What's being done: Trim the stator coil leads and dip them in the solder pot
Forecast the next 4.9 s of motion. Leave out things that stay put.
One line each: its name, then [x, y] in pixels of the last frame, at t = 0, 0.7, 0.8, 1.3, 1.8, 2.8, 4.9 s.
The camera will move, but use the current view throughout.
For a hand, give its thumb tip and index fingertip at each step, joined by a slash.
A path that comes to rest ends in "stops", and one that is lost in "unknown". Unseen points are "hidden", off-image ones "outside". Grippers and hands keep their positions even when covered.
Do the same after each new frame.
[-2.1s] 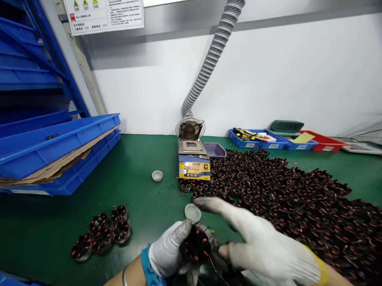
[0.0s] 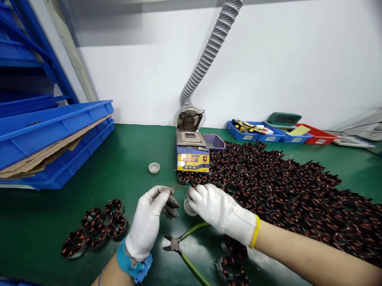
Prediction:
copper-wound black stator: [190, 202] [179, 204] [185, 182] [193, 125] [194, 122] [227, 220] hidden
left hand: [171, 187]/[173, 195] [165, 186]/[168, 191] [163, 185]/[168, 191] [173, 185]/[172, 194] [183, 191]/[178, 199] [177, 196]/[172, 197] unknown
right hand: [197, 199]/[195, 203] [178, 200]/[180, 202] [187, 183]/[183, 186] [194, 126]/[193, 127] [190, 127]/[196, 124] [226, 223]/[223, 214] unknown

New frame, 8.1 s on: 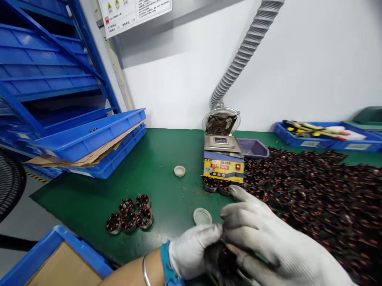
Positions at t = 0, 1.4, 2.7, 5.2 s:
copper-wound black stator: [222, 263] [223, 212] [217, 222] [296, 258]
left hand: [221, 222]/[223, 232] [213, 217]/[207, 214] [185, 188]/[185, 196] [194, 212]/[191, 196]
right hand: [232, 238]/[218, 244] [238, 220]/[219, 198] [222, 231]/[211, 211] [301, 276]/[282, 238]

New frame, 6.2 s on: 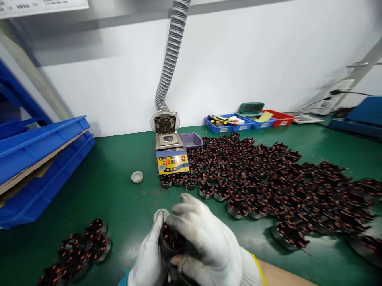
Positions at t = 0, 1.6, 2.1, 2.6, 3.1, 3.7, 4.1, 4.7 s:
copper-wound black stator: [172, 241] [164, 244] [173, 234] [185, 223] [189, 223] [188, 222] [190, 221] [171, 219]
left hand: [163, 218]/[170, 214] [147, 201]/[163, 220] [184, 236]/[184, 220] [165, 223]/[161, 221] [185, 244]/[176, 239] [169, 240]/[159, 244] [166, 229]/[161, 236] [135, 199]/[138, 206]
right hand: [179, 258]/[174, 220] [164, 228]/[165, 241] [188, 235]/[171, 215] [201, 223]/[180, 214] [205, 223]/[184, 210] [203, 223]/[183, 210] [197, 223]/[187, 208] [179, 212]/[173, 214]

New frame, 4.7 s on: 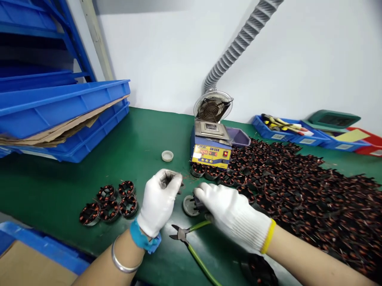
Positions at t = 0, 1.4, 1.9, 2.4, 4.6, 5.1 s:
copper-wound black stator: [203, 207] [221, 111] [222, 110] [252, 122] hidden hidden
copper-wound black stator: hidden hidden hidden hidden [225, 216] [214, 210]
left hand: [180, 174]/[179, 182] [194, 206]/[194, 193] [200, 221]/[199, 210] [191, 207]/[193, 192] unknown
right hand: [215, 203]/[206, 202] [220, 119]/[218, 115] [216, 116]/[226, 114] [236, 127]/[242, 124] [238, 207]/[230, 213] [235, 203]/[234, 214]

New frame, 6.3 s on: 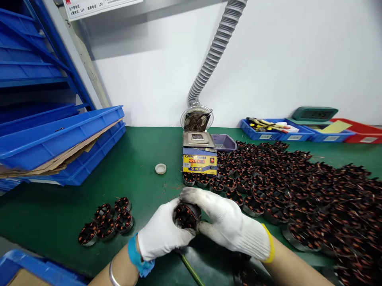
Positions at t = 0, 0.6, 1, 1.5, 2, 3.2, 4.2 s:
copper-wound black stator: [187, 217] [200, 205] [196, 204] [197, 206] [198, 208] [194, 213] [195, 200]
left hand: [198, 237]/[198, 214] [186, 221]/[178, 226] [193, 208]/[181, 217] [185, 197]/[174, 209] [160, 177]/[164, 187] [160, 179]/[163, 183] [159, 179]/[164, 184]
right hand: [206, 220]/[184, 201] [212, 219]/[188, 193] [201, 211]/[186, 191] [205, 210]/[185, 190] [208, 216]/[193, 200] [200, 222]/[190, 206] [197, 201]/[188, 199]

